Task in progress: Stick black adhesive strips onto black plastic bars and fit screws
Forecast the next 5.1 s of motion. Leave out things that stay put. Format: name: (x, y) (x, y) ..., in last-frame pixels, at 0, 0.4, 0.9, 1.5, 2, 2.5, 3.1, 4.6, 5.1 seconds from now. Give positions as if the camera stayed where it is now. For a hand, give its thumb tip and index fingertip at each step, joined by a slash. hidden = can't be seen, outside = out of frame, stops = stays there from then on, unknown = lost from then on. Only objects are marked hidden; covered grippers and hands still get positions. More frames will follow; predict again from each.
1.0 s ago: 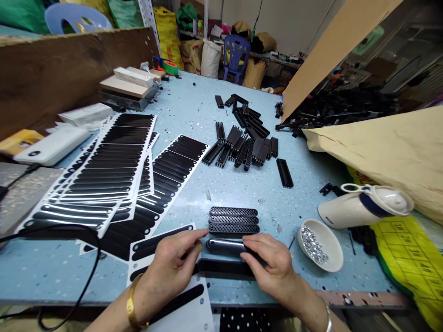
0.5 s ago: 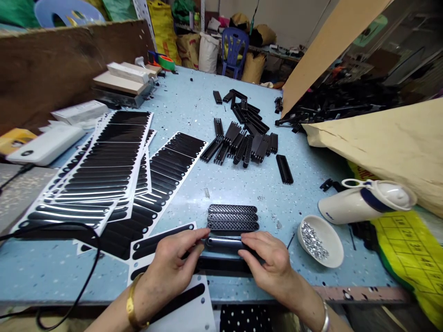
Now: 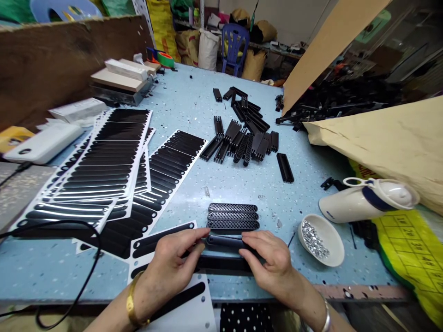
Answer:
left hand: (202, 242)/(212, 232) (202, 242)/(212, 233) (204, 242)/(213, 233) (205, 244)/(217, 247) (210, 244)/(221, 240) (210, 245)/(220, 241) (210, 245)/(219, 240) (217, 244)/(215, 251) (201, 253)/(211, 238)
right hand: (245, 248)/(240, 241) (245, 248)/(239, 243) (245, 247)/(238, 243) (245, 247)/(238, 242) (244, 246)/(239, 240) (244, 246)/(241, 237) (267, 238)/(257, 233) (229, 242)/(245, 247) (277, 235)/(267, 227)

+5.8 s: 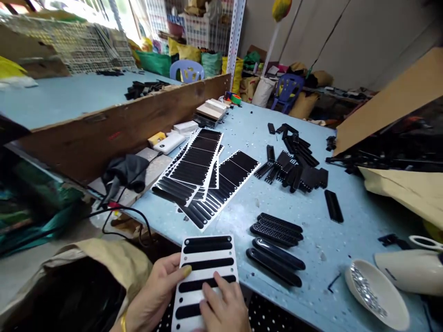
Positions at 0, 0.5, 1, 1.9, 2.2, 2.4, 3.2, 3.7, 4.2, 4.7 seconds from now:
black adhesive strip: (208, 240) (213, 255) (222, 262) (263, 272) (276, 261) (278, 257) (283, 232) (279, 236) stops
white backing sheet with a few strips: (205, 279) (202, 290) (209, 288) (232, 250) stops
left hand: (196, 267)/(203, 261) (206, 262)/(209, 262) (218, 261)/(221, 273) (279, 263)/(265, 272) (284, 249)/(270, 258) (283, 243)/(271, 252) (269, 223)/(266, 226) (265, 224)/(266, 225) stops
right hand: (188, 331)/(198, 305) (219, 255)/(210, 244) (218, 258)/(215, 263) (272, 283)/(275, 268) (300, 280)/(297, 265) (305, 272)/(300, 256) (300, 236)/(297, 231) (292, 236)/(288, 230) stops

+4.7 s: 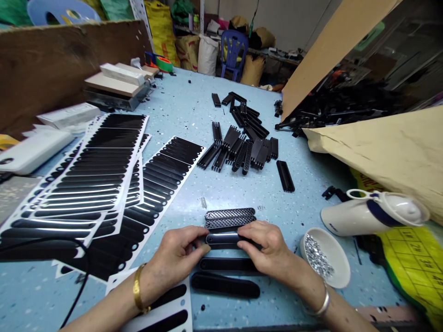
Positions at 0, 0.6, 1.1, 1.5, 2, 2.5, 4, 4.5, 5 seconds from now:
black adhesive strip: (231, 238) (231, 239) (229, 239) (230, 239) (230, 239) (230, 240) (234, 241) (231, 238) (252, 243)
black plastic lattice bar: (230, 244) (230, 245) (229, 245) (230, 244) (229, 244) (229, 245) (232, 245) (230, 241) (249, 247)
left hand: (206, 242)/(212, 236) (207, 242)/(212, 239) (205, 240)/(212, 234) (207, 242)/(218, 240) (208, 242)/(217, 240) (209, 242)/(218, 242) (210, 243)/(217, 242) (207, 246)/(212, 241) (247, 240)/(253, 249)
right hand: (240, 241)/(234, 237) (239, 241)/(234, 236) (239, 242)/(234, 238) (239, 241)/(233, 235) (241, 242)/(234, 236) (240, 244)/(236, 237) (262, 238)/(258, 232) (253, 248)/(250, 235) (297, 276)/(292, 288)

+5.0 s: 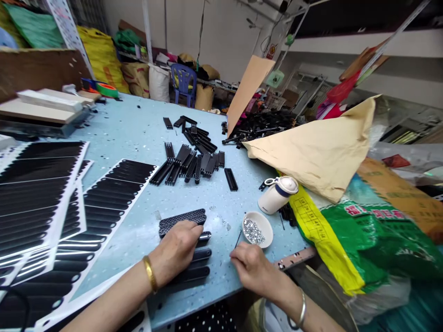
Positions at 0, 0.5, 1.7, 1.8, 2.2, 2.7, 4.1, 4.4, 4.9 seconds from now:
black adhesive strip: (200, 236) (196, 237) (199, 237) (201, 237) (201, 237) (201, 238) (198, 241) (186, 242) (181, 238)
black plastic lattice bar: (200, 242) (196, 242) (199, 242) (200, 242) (200, 242) (201, 242) (198, 245) (185, 247) (181, 243)
thin metal pick tool: (238, 240) (231, 234) (218, 236) (214, 235) (212, 233) (210, 234) (214, 221) (213, 221) hidden
left hand: (195, 234)/(202, 242) (193, 239)/(199, 240) (197, 240)/(203, 241) (198, 240)/(203, 242) (198, 239)/(205, 243) (198, 240)/(205, 241) (191, 245)/(200, 243) (169, 241)/(164, 255) (169, 243)/(162, 262)
right hand: (237, 252)/(235, 262) (234, 241)/(235, 252) (226, 237)/(223, 245) (222, 236)/(220, 244) (219, 233)/(216, 242) (215, 233)/(213, 239) (207, 235)/(208, 240) (206, 236)/(208, 242) (197, 227)/(200, 234)

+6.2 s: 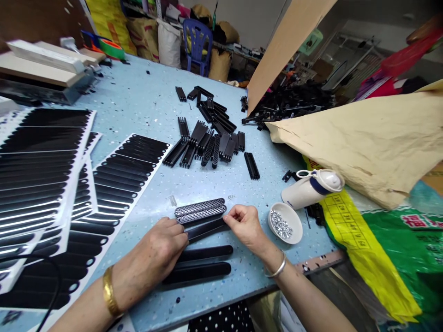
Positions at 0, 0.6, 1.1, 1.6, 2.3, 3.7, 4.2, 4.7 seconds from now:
black adhesive strip: (201, 228) (203, 227) (203, 228) (202, 238) (191, 243) outside stops
black plastic lattice bar: (202, 233) (203, 233) (203, 233) (202, 244) (192, 249) outside stops
white backing sheet with a few strips: (121, 325) (121, 325) (121, 325) (121, 325) (121, 325) outside hidden outside
thin metal pick tool: hidden hidden hidden (236, 215) (243, 221) stops
full sheet of black strips: (102, 200) (102, 200) (102, 200) (102, 200) (102, 200) (102, 200) (102, 200) (110, 213)
left hand: (186, 238)/(182, 257) (187, 240)/(186, 256) (187, 239)/(185, 255) (188, 240)/(188, 251) (183, 243)/(182, 249) outside unknown
right hand: (226, 217)/(228, 223) (225, 216)/(229, 224) (224, 217)/(231, 218) (227, 229)/(229, 238) (202, 232)/(211, 246) outside/(156, 327) (151, 295)/(152, 258) outside/(12, 328)

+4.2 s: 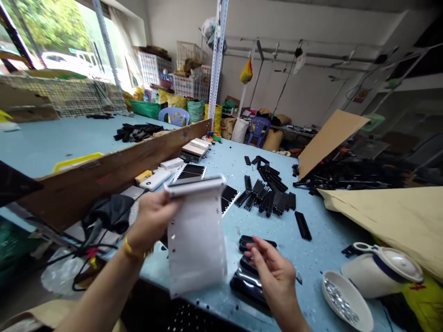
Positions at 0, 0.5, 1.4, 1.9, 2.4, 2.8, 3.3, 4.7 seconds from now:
white backing sheet with a few strips: (197, 232) (195, 167) (193, 191) stops
full sheet of black strips: (229, 196) (202, 219) (198, 232) (196, 238) (200, 243) (200, 240) (202, 242) (204, 242)
black adhesive strip: hidden hidden hidden hidden (185, 293) (186, 288) (201, 276) (238, 281)
left hand: (185, 198)/(187, 190) (189, 164)/(187, 163) (165, 282)/(172, 264) (170, 268)/(174, 265) (173, 297)/(176, 297) (180, 289)/(181, 294) (177, 285)/(178, 287) (240, 267)/(233, 282)
right hand: (252, 251)/(249, 239) (160, 290)/(178, 255) (179, 288)/(195, 259) (197, 281)/(201, 270) (183, 304)/(181, 289) (184, 297)/(182, 285) (202, 259)/(197, 269) (243, 288)/(235, 282)

